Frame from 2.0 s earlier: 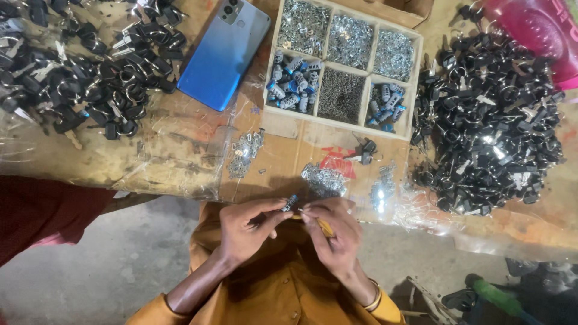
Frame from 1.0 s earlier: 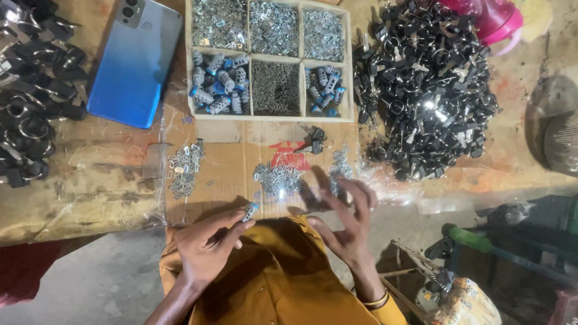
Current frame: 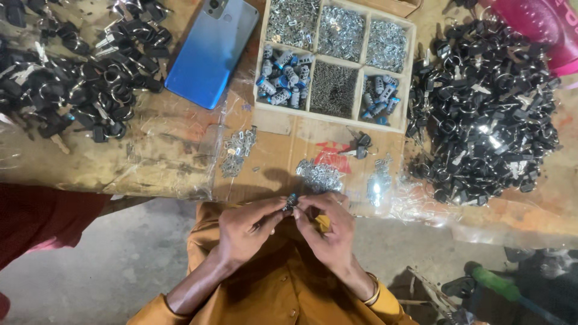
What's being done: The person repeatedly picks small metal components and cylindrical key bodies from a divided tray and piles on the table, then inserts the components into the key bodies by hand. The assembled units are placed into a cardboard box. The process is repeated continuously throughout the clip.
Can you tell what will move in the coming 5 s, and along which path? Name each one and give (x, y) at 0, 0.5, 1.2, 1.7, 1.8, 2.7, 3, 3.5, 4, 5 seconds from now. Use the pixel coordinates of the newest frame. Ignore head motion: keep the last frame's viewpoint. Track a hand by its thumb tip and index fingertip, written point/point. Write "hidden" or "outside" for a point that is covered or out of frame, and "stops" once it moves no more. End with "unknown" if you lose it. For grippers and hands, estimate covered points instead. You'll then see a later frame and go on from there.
silver lock cylinder with blue tip: (291, 202) (283, 202) (283, 196) (285, 196) (285, 197) (301, 219) (301, 222) (305, 213) (312, 229) hidden
black-headed keys on a ring: (360, 145) (360, 145) (360, 145) (360, 145) (360, 145) (360, 145) (362, 153) (333, 206) (318, 218) hidden
left hand: (280, 215)/(279, 200) (275, 214)/(272, 200) (277, 208)/(275, 193) (278, 207)/(276, 193) (278, 208)/(276, 193) (292, 229)/(297, 223) (295, 223)/(300, 214) (298, 213)/(304, 202) (305, 239)/(300, 218) (315, 202)/(319, 182)
right hand: (299, 211)/(303, 198) (310, 210)/(313, 198) (307, 222)/(318, 196) (314, 211)/(317, 209) (320, 207)/(321, 204) (302, 240)/(311, 225) (371, 166)/(379, 153) (341, 215)/(344, 202) (329, 233)/(328, 229) (467, 181)/(471, 169)

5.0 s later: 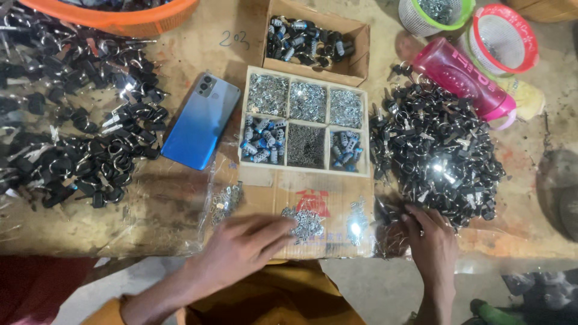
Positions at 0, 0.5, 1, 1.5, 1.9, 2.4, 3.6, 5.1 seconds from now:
silver lock cylinder with blue tip: hidden hidden hidden (320, 140) (316, 132) (317, 111) (305, 111) (301, 120)
black-headed keys on a ring: (397, 213) (382, 212) (344, 196) (341, 190) stops
left hand: (289, 243)/(291, 228) (340, 163)/(354, 150) (353, 144)/(354, 142) (317, 146)/(318, 133) (312, 139)/(312, 123) (311, 121)/(310, 105) (304, 119)/(301, 106) (300, 124)/(299, 113)
right hand: (409, 217)/(411, 208) (403, 214)/(407, 208) (368, 211)/(362, 195) (335, 164)/(333, 155) (324, 139)/(323, 129) (329, 112)/(328, 105) (315, 111)/(311, 103) (310, 121)/(306, 114)

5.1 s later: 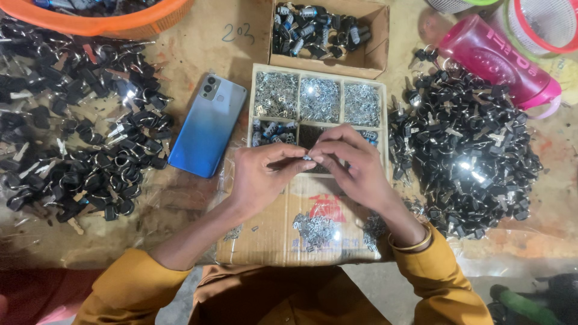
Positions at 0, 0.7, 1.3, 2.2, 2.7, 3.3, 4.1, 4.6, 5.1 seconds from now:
silver lock cylinder with blue tip: (308, 158) (311, 149) (309, 152) (316, 149) (317, 147) (312, 150) (310, 148) (316, 151) (319, 166)
left hand: (307, 163)/(305, 150) (305, 158)/(304, 144) (305, 160)/(305, 146) (308, 158)/(308, 145) (309, 155)/(308, 144) (307, 158)/(306, 147) (300, 157)/(304, 148) (307, 160)/(305, 151) (309, 174)/(309, 163)
right hand: (319, 159)/(313, 153) (326, 145)/(328, 139) (318, 152)/(316, 143) (327, 153)/(323, 143) (330, 141)/(329, 137) (323, 153)/(321, 143) (324, 158)/(323, 149) (360, 146)/(347, 131) (328, 174)/(330, 165)

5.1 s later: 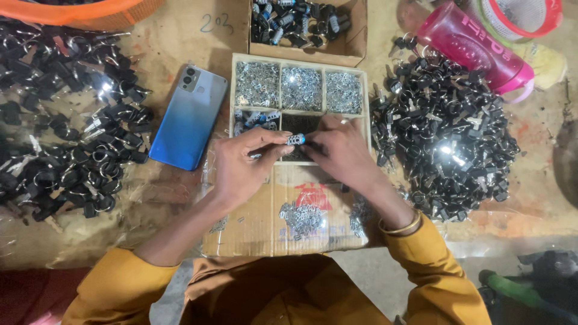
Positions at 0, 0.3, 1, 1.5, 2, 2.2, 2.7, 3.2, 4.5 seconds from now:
silver lock cylinder with blue tip: (295, 139) (292, 136) (288, 135) (286, 138) (269, 225) (244, 260) (221, 266) (249, 257) (205, 265)
left hand: (286, 148)/(286, 137) (284, 146)/(283, 134) (278, 144)/(279, 134) (278, 145)/(275, 135) (259, 232)/(255, 223) (238, 270)/(230, 258) (217, 277)/(209, 266) (246, 268)/(241, 255) (203, 276)/(195, 266)
right hand: (306, 151)/(308, 142) (306, 134)/(304, 124) (306, 138)/(289, 120) (340, 172)/(341, 166) (334, 219)/(334, 210) (288, 246)/(289, 235) (251, 282)/(244, 271) (275, 258)/(269, 249) (228, 252)/(224, 235)

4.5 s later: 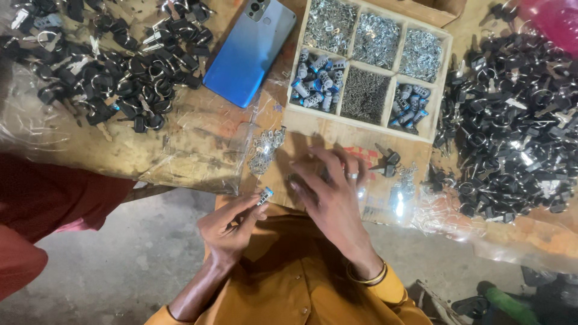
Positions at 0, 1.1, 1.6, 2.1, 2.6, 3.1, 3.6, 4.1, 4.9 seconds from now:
silver lock cylinder with blue tip: (265, 196) (323, 205) (324, 209) (320, 205) (321, 205) (317, 205) (281, 200) (302, 204) (329, 209)
left hand: (261, 206)/(255, 195) (317, 214)/(315, 202) (316, 220)/(314, 210) (313, 215)/(312, 204) (316, 215)/(314, 202) (304, 214)/(307, 201) (273, 209)/(272, 200) (295, 214)/(293, 201) (322, 215)/(320, 204)
right hand: (294, 188)/(295, 168) (341, 212)/(359, 199) (335, 218)/(344, 206) (338, 224)/(354, 197) (342, 218)/(346, 213) (324, 211)/(334, 205) (296, 217)/(299, 195) (319, 216)/(319, 210) (404, 192)/(414, 178)

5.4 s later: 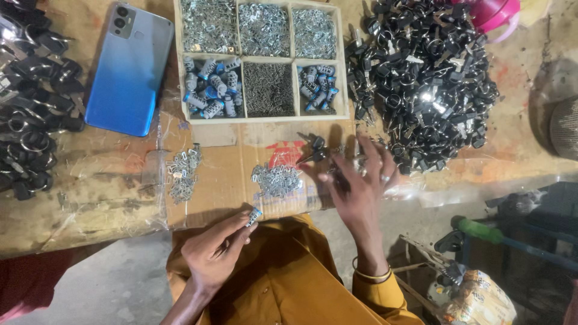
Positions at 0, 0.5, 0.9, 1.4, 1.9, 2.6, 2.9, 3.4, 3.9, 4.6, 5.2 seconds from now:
silver lock cylinder with blue tip: (253, 218) (252, 215) (254, 217) (249, 220) (271, 221) (261, 217) (258, 213) (255, 213) (251, 212) (249, 227) (248, 244)
black-headed keys on a ring: (315, 149) (315, 149) (315, 149) (315, 149) (315, 149) (315, 149) (315, 149) (315, 149) (315, 149) (315, 149) (342, 205)
left hand: (249, 226)/(243, 216) (248, 226)/(242, 213) (248, 228)/(243, 217) (241, 233)/(237, 219) (258, 235)/(260, 226) (257, 225)/(251, 215) (253, 223)/(246, 212) (251, 223)/(245, 212) (241, 229)/(237, 216) (249, 241)/(249, 232) (253, 255)/(248, 235)
right hand: (324, 176)/(333, 157) (309, 215)/(327, 184) (305, 226)/(305, 220) (258, 230)/(263, 220) (278, 233)/(283, 225) (315, 218)/(326, 198) (315, 217)/(316, 208) (325, 196)/(327, 189) (257, 223)/(260, 212) (259, 242)/(262, 224) (344, 215)/(347, 208)

